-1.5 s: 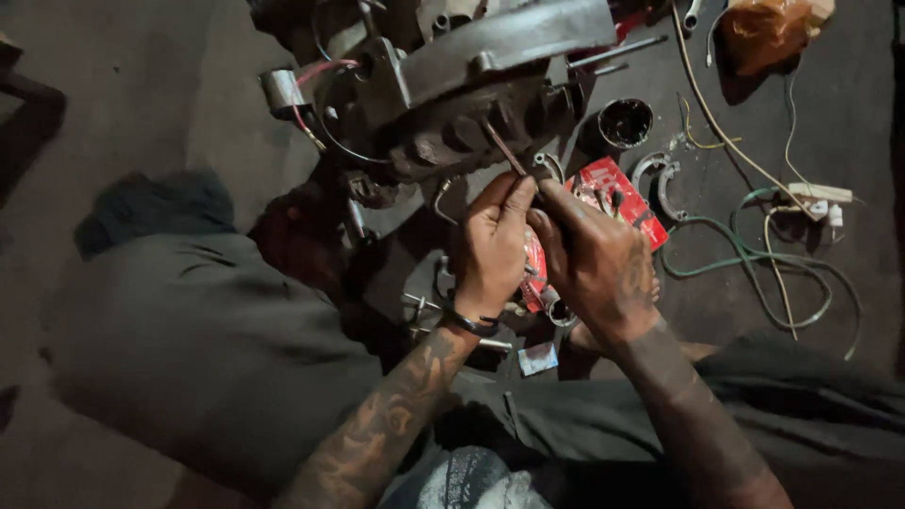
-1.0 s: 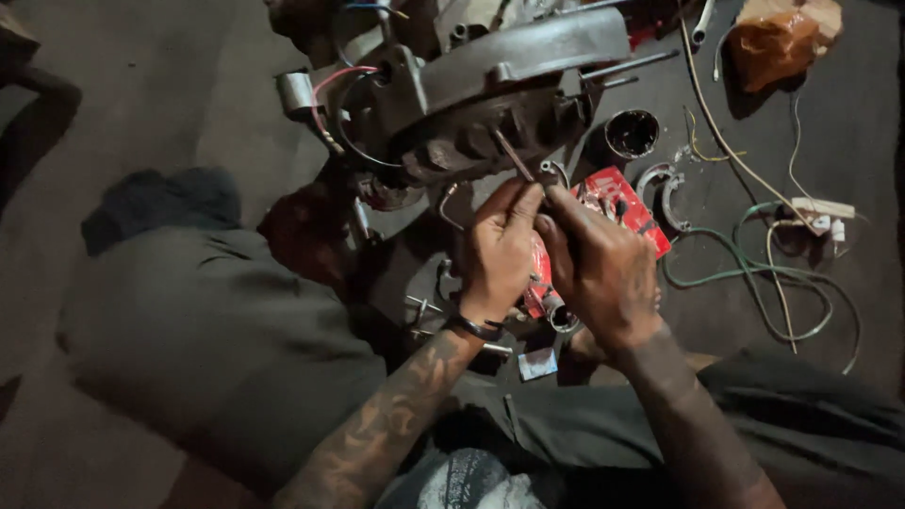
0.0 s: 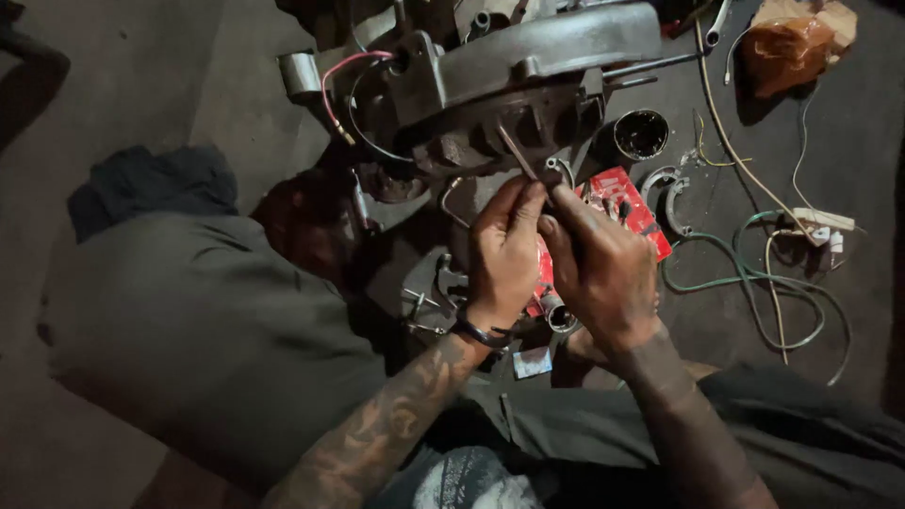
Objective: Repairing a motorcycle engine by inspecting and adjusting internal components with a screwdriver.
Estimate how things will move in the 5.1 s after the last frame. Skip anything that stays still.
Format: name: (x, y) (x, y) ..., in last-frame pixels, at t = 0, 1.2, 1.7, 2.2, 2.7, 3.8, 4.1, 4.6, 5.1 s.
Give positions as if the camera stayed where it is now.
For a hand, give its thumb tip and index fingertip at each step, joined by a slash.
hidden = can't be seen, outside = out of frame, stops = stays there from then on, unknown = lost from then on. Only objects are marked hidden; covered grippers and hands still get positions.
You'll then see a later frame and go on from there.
screwdriver with yellow-black handle: (536, 180) (537, 184) (544, 182) (552, 190) (548, 177) (575, 203) (559, 209) (541, 202) (567, 241)
left hand: (539, 185)/(555, 183) (537, 190)/(551, 196) (545, 191)/(558, 191) (557, 191)/(572, 192) (549, 183)/(560, 187) (579, 208)/(589, 224) (564, 211)/(574, 221) (540, 205)/(552, 206) (568, 245)/(571, 252)
right hand: (548, 222)/(551, 188) (550, 225)/(550, 196) (557, 220)/(553, 190) (568, 228)/(564, 197) (558, 220)/(557, 187) (590, 244)/(591, 217) (573, 246)/(569, 217) (553, 238)/(552, 212) (576, 274)/(568, 251)

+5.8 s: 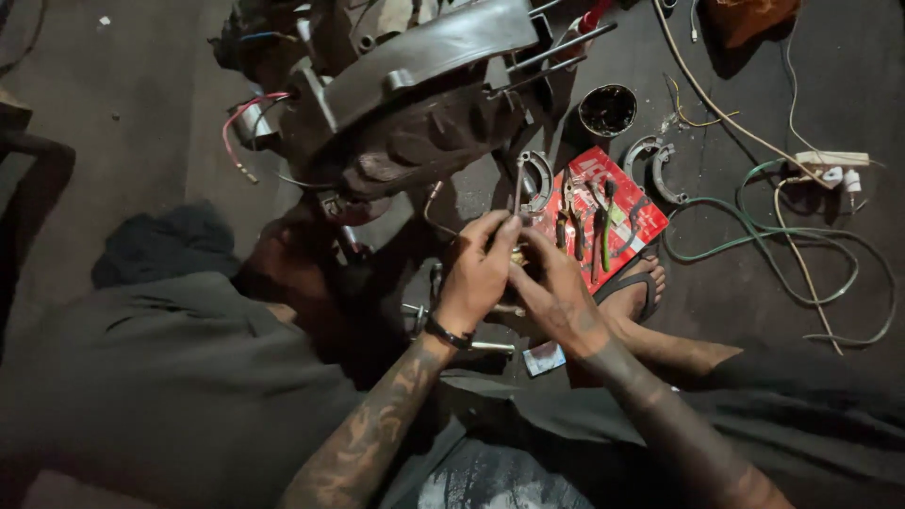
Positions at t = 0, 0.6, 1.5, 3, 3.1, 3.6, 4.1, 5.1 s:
screwdriver with yellow-black handle: (515, 221) (477, 207) (488, 201) (490, 189) (491, 179) (492, 189) (489, 180) (482, 179)
left hand: (517, 218)/(522, 222) (476, 201)/(482, 202) (490, 194)/(487, 192) (496, 191)/(480, 190) (497, 176)/(492, 177) (498, 193)/(485, 195) (496, 174)/(485, 183) (483, 170)/(477, 179)
right hand: (504, 261)/(501, 229) (469, 249)/(472, 218) (476, 239)/(480, 210) (488, 225)/(481, 198) (486, 216)/(484, 186) (487, 228)/(488, 201) (482, 222)/(484, 188) (470, 222)/(473, 187)

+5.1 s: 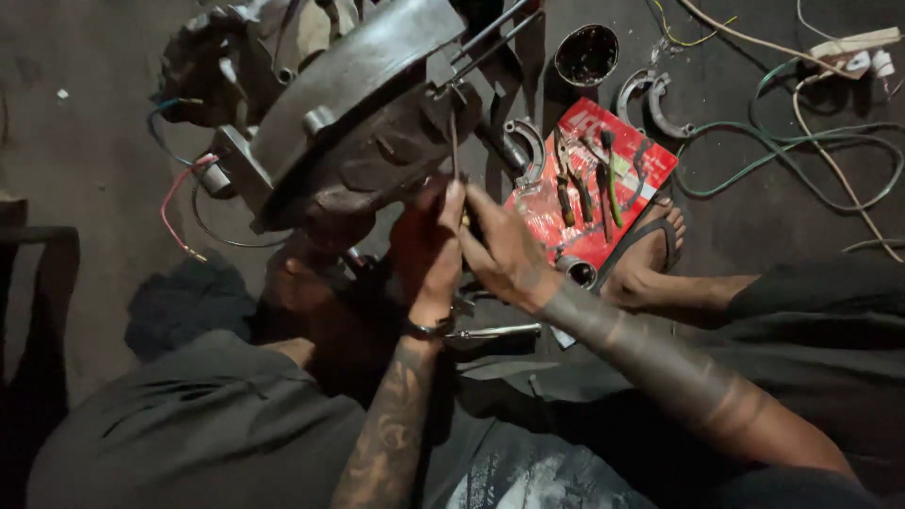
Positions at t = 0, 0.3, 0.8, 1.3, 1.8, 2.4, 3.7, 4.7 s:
screwdriver with yellow-black handle: (458, 181) (465, 188) (462, 178) (461, 161) (456, 191) (440, 210) (440, 185) (472, 172)
left hand: (454, 175)/(455, 181) (467, 191)/(453, 188) (460, 179)/(462, 193) (453, 166)/(460, 168) (451, 196)/(453, 184) (419, 216)/(431, 210) (406, 212)/(418, 210) (442, 221)/(453, 213)
right hand: (456, 229)/(451, 191) (464, 232)/(454, 196) (465, 225)/(458, 194) (464, 207)/(456, 170) (449, 247)/(452, 191) (431, 237)/(440, 193) (443, 199)/(441, 173) (461, 184)/(465, 176)

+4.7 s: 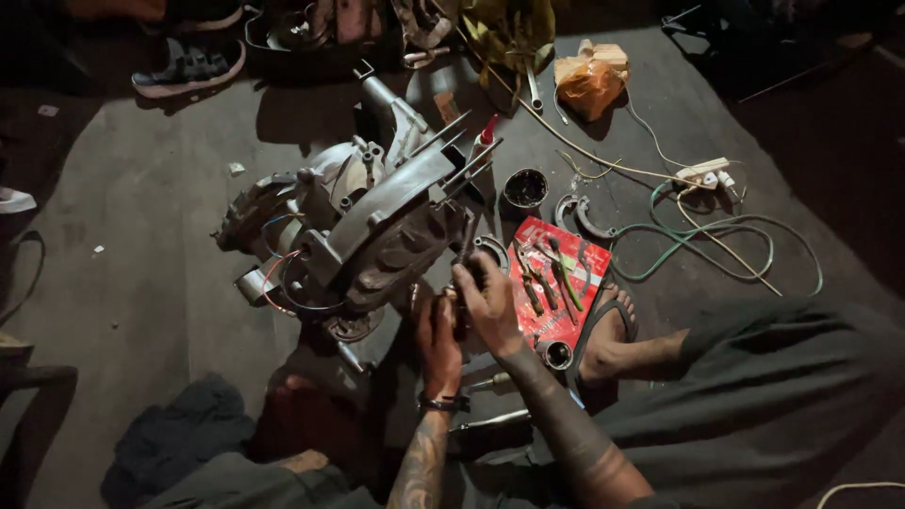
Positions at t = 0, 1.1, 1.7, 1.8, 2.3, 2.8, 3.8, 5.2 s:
screwdriver with yellow-black handle: (461, 263) (453, 267) (453, 266) (448, 268) stops

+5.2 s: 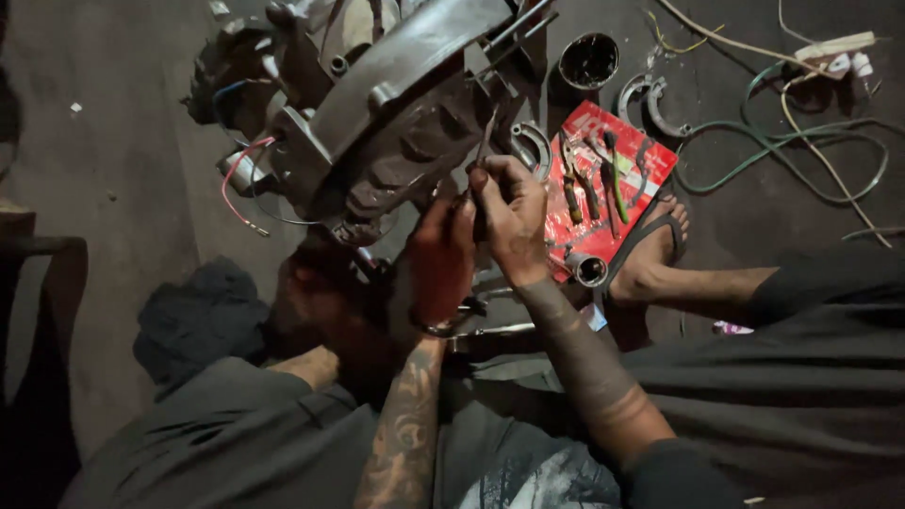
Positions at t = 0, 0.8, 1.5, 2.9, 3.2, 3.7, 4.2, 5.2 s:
screwdriver with yellow-black handle: (477, 170) (473, 162) (474, 161) (468, 174) (470, 182) (480, 182) (484, 143) (480, 134)
left hand: (467, 212)/(464, 197) (463, 203)/(462, 190) (459, 198)/(462, 195) (457, 206)/(452, 204) (462, 212)/(456, 212) (490, 233)/(479, 216) (478, 205)/(472, 191) (470, 200)/(465, 188)
right hand: (480, 169)/(476, 170) (475, 168)/(473, 168) (476, 164)/(472, 164) (473, 178)/(469, 181) (475, 185)/(471, 184) (485, 175)/(475, 177) (494, 143)/(482, 149) (498, 128)/(487, 140)

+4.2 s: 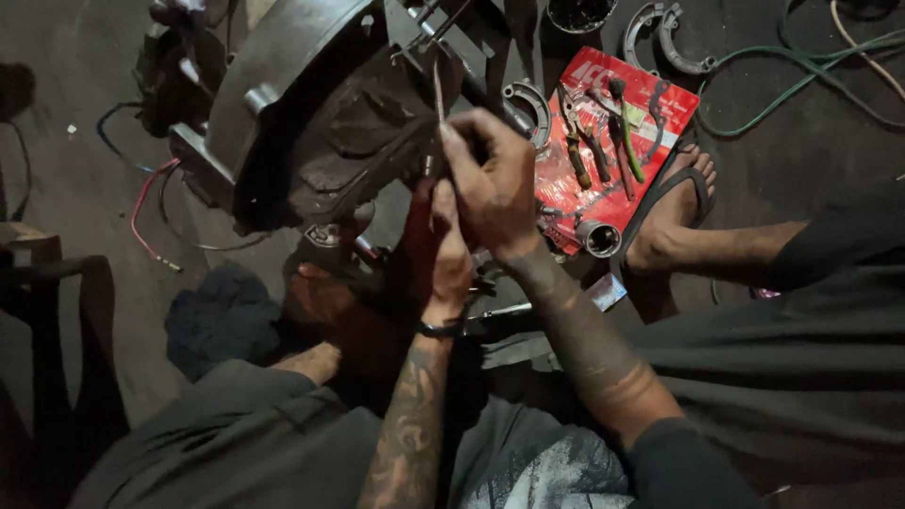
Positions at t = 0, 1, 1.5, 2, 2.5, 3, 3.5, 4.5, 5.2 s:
screwdriver with yellow-black handle: (443, 127) (441, 116) (438, 137) (454, 141) (449, 129) (461, 137) (452, 122) (453, 129) (458, 112)
left hand: (448, 196)/(442, 180) (445, 188)/(443, 174) (427, 195)/(435, 202) (448, 187)/(452, 191) (450, 187)/(458, 189) (460, 193)/(477, 217) (450, 179)/(462, 190) (448, 185)/(460, 180) (462, 147)/(443, 137)
right hand: (448, 128)/(437, 136) (448, 110)/(441, 125) (451, 133)/(443, 142) (458, 143)/(455, 152) (452, 126)/(448, 138) (458, 134)/(453, 145) (452, 117)/(449, 132) (455, 124)/(450, 137) (459, 106)/(454, 116)

